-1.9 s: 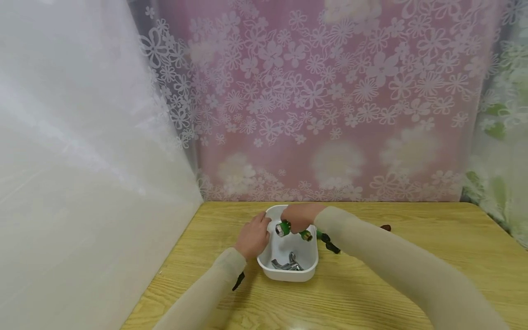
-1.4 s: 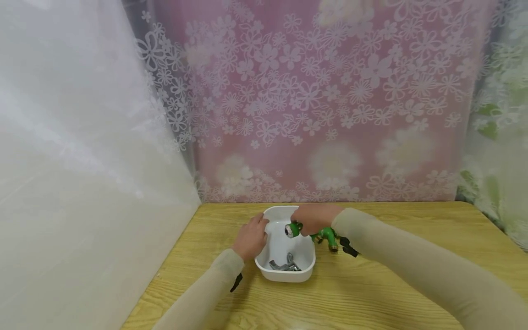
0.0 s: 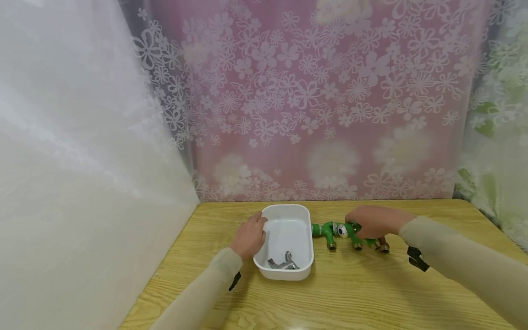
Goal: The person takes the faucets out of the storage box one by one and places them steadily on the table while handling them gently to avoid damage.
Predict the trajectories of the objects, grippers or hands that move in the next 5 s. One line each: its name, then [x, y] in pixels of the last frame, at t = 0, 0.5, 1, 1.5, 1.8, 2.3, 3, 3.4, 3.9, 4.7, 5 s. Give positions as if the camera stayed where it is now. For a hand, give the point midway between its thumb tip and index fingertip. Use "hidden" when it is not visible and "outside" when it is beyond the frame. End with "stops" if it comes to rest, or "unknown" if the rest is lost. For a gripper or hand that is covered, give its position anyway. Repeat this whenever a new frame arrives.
green faucet: [356, 232] [377, 233] [390, 232] [402, 232] [406, 232] [406, 234] [404, 233] stops
right hand: [355, 232] [372, 232] [386, 232] [397, 230] [403, 230] [404, 231] [401, 231] [401, 231] [395, 227] [339, 233] [320, 235]

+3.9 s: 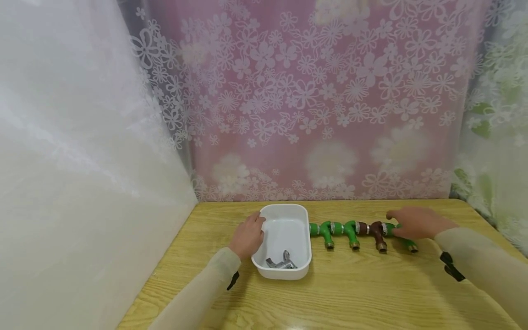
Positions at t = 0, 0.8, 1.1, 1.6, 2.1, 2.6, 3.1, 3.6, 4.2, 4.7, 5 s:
silver metal faucet: [283, 263] [283, 263] [283, 263] [283, 263] [283, 263] [283, 263] [281, 263] [281, 264] [281, 260] [282, 246] [291, 240]
right hand: [392, 227] [336, 232] [318, 234] [296, 239] [286, 247] [285, 259] [290, 266] [290, 266] [292, 260] [295, 247] [305, 241]

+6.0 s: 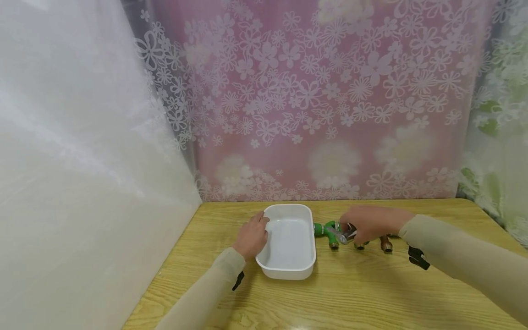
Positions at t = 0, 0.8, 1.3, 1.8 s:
silver metal faucet: [344, 236] [376, 231] [395, 231] [415, 229]
right hand: [355, 238] [385, 236] [404, 235] [420, 235]

